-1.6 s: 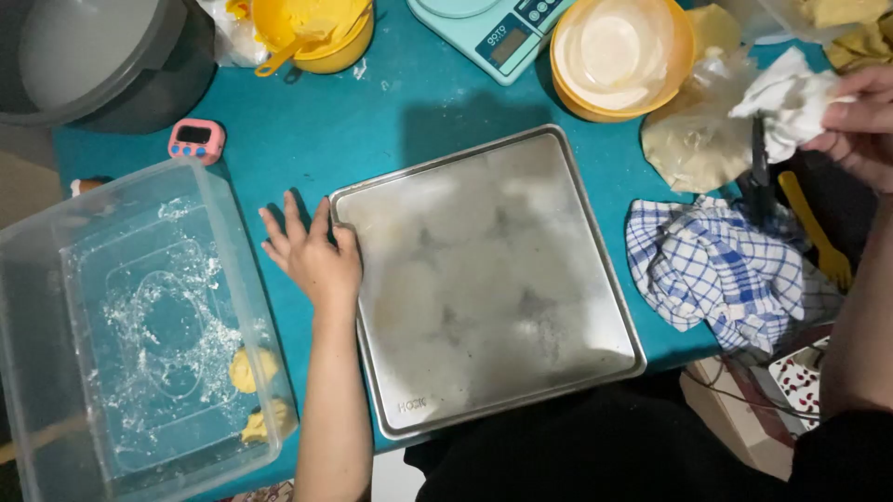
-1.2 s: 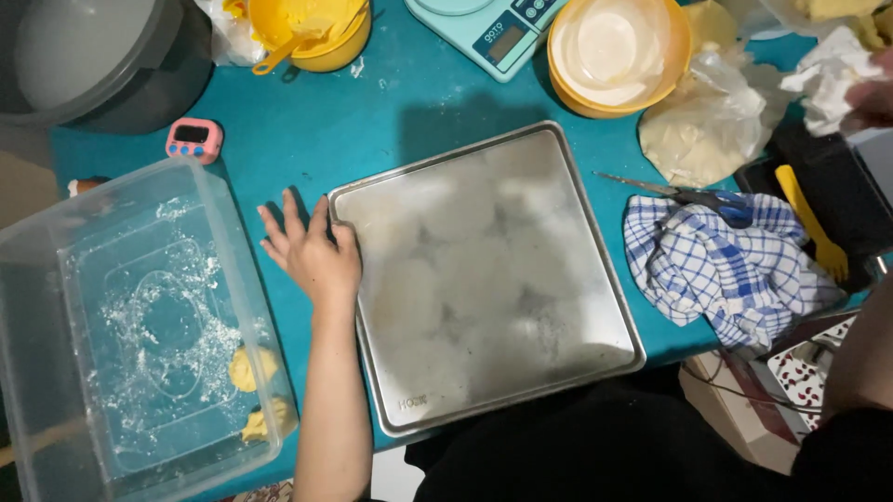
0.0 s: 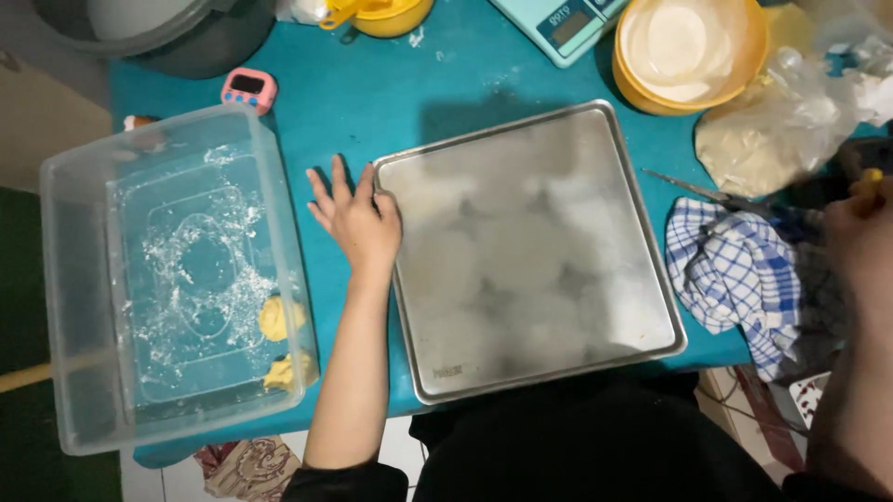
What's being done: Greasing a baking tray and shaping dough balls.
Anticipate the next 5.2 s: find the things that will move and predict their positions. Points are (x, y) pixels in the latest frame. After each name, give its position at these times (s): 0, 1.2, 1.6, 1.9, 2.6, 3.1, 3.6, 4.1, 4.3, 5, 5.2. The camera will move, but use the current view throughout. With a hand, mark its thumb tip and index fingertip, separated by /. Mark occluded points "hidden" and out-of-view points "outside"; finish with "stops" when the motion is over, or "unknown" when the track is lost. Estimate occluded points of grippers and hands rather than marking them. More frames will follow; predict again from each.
yellow plastic fork: (868, 187) (677, 165) (671, 169) (671, 167) (666, 148) (679, 151) (688, 149) (702, 147) (704, 167) stops
left hand: (379, 194)/(371, 166) (395, 180)/(375, 156) (395, 180)/(372, 152) (389, 183)/(370, 155) (394, 184)/(379, 156) (396, 175)/(383, 152) (393, 184)/(381, 159) (392, 189)/(337, 154) (395, 189)/(311, 158) (389, 186)/(319, 153) (389, 183)/(323, 151)
right hand: (839, 216)/(848, 211) (675, 187)/(675, 176) (673, 188)/(674, 179) (673, 191)/(675, 182) (660, 176)/(667, 172) (664, 179)/(669, 177) (668, 179)/(675, 178) (687, 178)/(719, 143) (705, 173)/(769, 116) (598, 177)/(560, 138) (463, 36)/outside

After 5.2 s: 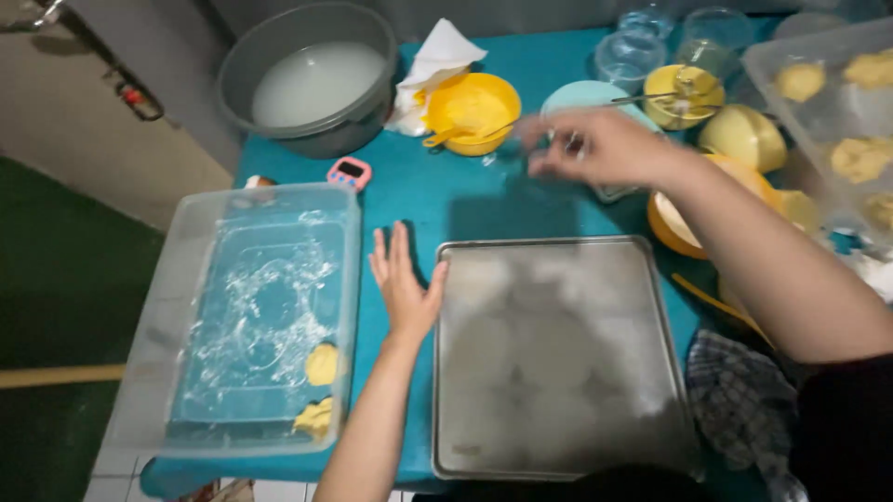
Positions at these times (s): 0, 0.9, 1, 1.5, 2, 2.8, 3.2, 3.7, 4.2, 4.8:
yellow bowl of butter with a metal utensil: (472, 113) (471, 154) (469, 167) (455, 174) stops
yellow pastry brush: (448, 134) (471, 184) (469, 199) (472, 178) (483, 213) (457, 275) (464, 320) (463, 287) (474, 180) (492, 226)
left hand: (445, 265)/(399, 226) (453, 260)/(414, 224) (453, 262)/(415, 225) (450, 267)/(435, 237) (426, 256)/(423, 235) (419, 251)/(423, 234) (419, 251)/(423, 235) stops
right hand: (542, 166)/(527, 138) (499, 188)/(501, 183) (491, 207)/(489, 190) (473, 166)/(473, 164) (496, 216)/(489, 213) (478, 300)/(467, 289) (488, 322)/(470, 318) (490, 312)/(483, 305) (478, 175)/(476, 167) (504, 204)/(499, 214)

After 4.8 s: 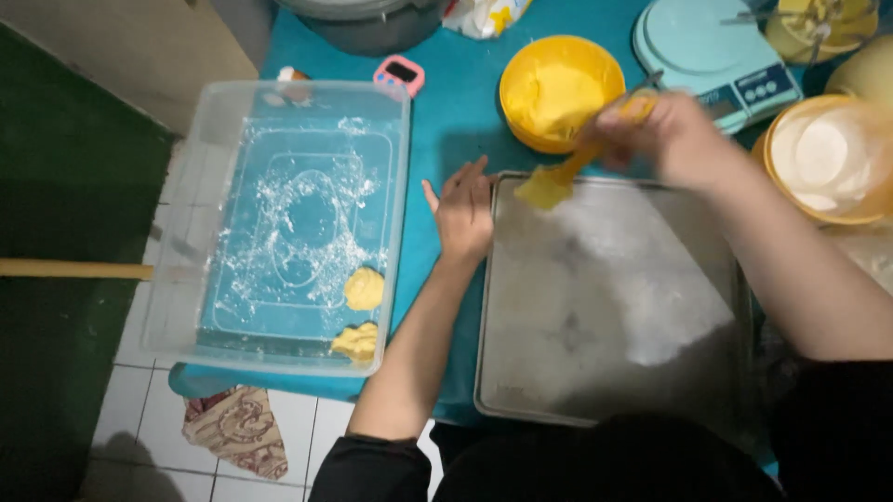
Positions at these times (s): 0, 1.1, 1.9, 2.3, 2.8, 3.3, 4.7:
yellow pastry brush: (583, 153) (529, 343) (507, 376) (527, 291) (537, 365) (580, 90) (591, 210)
left hand: (482, 180)/(486, 164) (493, 185)/(493, 169) (512, 202)/(501, 172) (512, 202)/(501, 172) (509, 195)/(501, 161) stops
right hand: (596, 128)/(585, 139) (559, 357)/(533, 341) (529, 349)/(516, 344) (533, 310)/(528, 304) (560, 347)/(548, 337) (580, 69)/(583, 71) (598, 239)/(585, 227)

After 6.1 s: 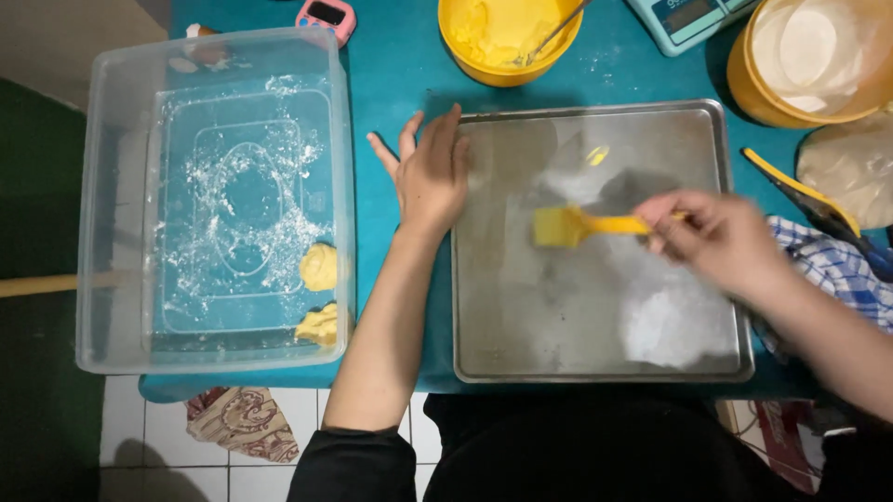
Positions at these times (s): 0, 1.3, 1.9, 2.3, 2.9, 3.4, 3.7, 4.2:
yellow pastry brush: (603, 224) (558, 208) outside (557, 43) (542, 199) (530, 348) (533, 278) (536, 306)
left hand: (464, 144)/(455, 111) (460, 138)/(451, 103) (459, 137)/(449, 102) (462, 142)/(454, 110) (469, 145)/(460, 112) (467, 152)/(461, 127) (468, 156)/(460, 133) (467, 156)/(463, 145)
right hand: (652, 228)/(636, 217) (587, 186)/(571, 188) outside outside/(601, 2) (559, 244)/(547, 235) (555, 336)/(543, 330) (532, 286)/(529, 291) (538, 298)/(535, 292)

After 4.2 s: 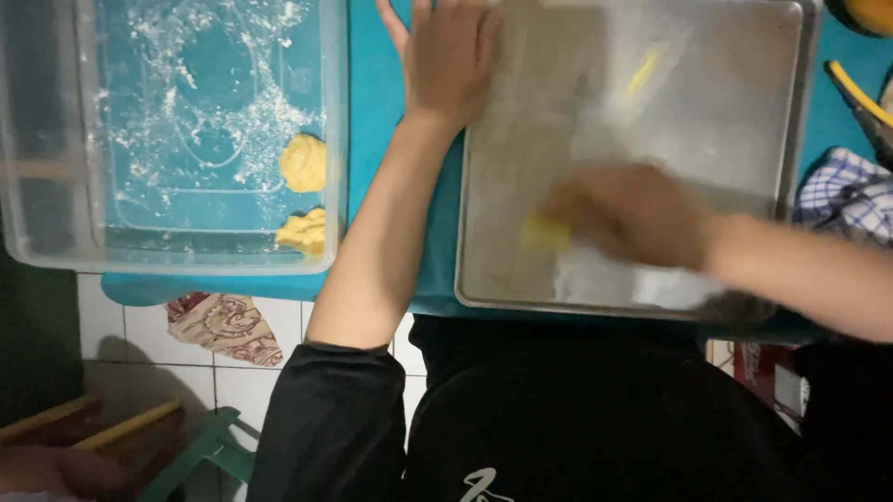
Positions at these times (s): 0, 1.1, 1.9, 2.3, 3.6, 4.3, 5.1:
yellow pastry brush: (558, 224) outside outside (659, 76) (752, 32) outside outside
left hand: (493, 16)/outside (496, 2)/outside outside (493, 2)/outside stops
right hand: (563, 215)/(558, 207) outside outside (716, 97)/(708, 90) (778, 37)/(757, 46) (777, 13)/(770, 10) outside

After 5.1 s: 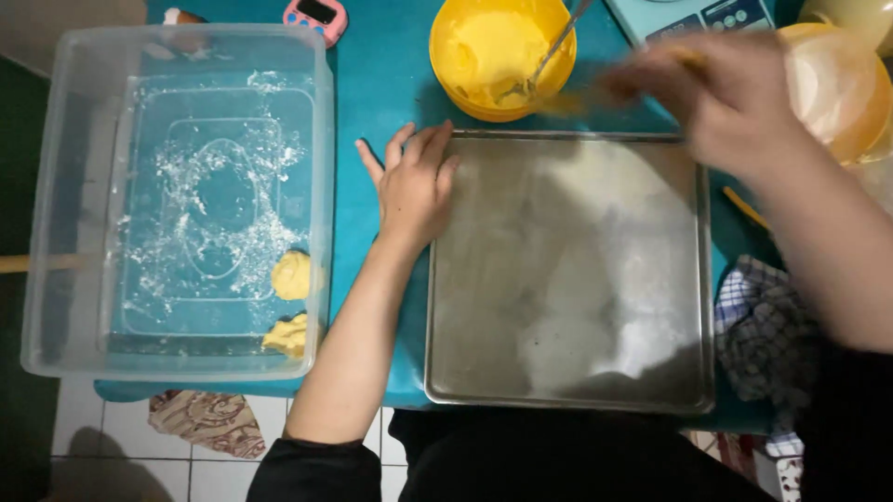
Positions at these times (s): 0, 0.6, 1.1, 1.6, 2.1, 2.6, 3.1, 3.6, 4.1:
yellow pastry brush: (607, 92) (610, 52) (707, 180) (666, 177) (708, 184) (707, 175) (666, 146) (601, 339) (500, 54)
left hand: (454, 162)/(446, 125) (458, 165)/(456, 116) (456, 161)/(452, 118) (455, 158)/(448, 119) (456, 160)/(449, 121) (456, 159)/(450, 123) (457, 158)/(451, 123) (457, 159)/(451, 124) (464, 165)/(465, 120)
right hand: (642, 70)/(622, 75) outside (722, 187)/(711, 177) (685, 168)/(675, 160) (729, 172)/(719, 165) (732, 175)/(727, 164) (681, 165)/(672, 158) (641, 329)/(629, 320) (474, 22)/(483, 31)

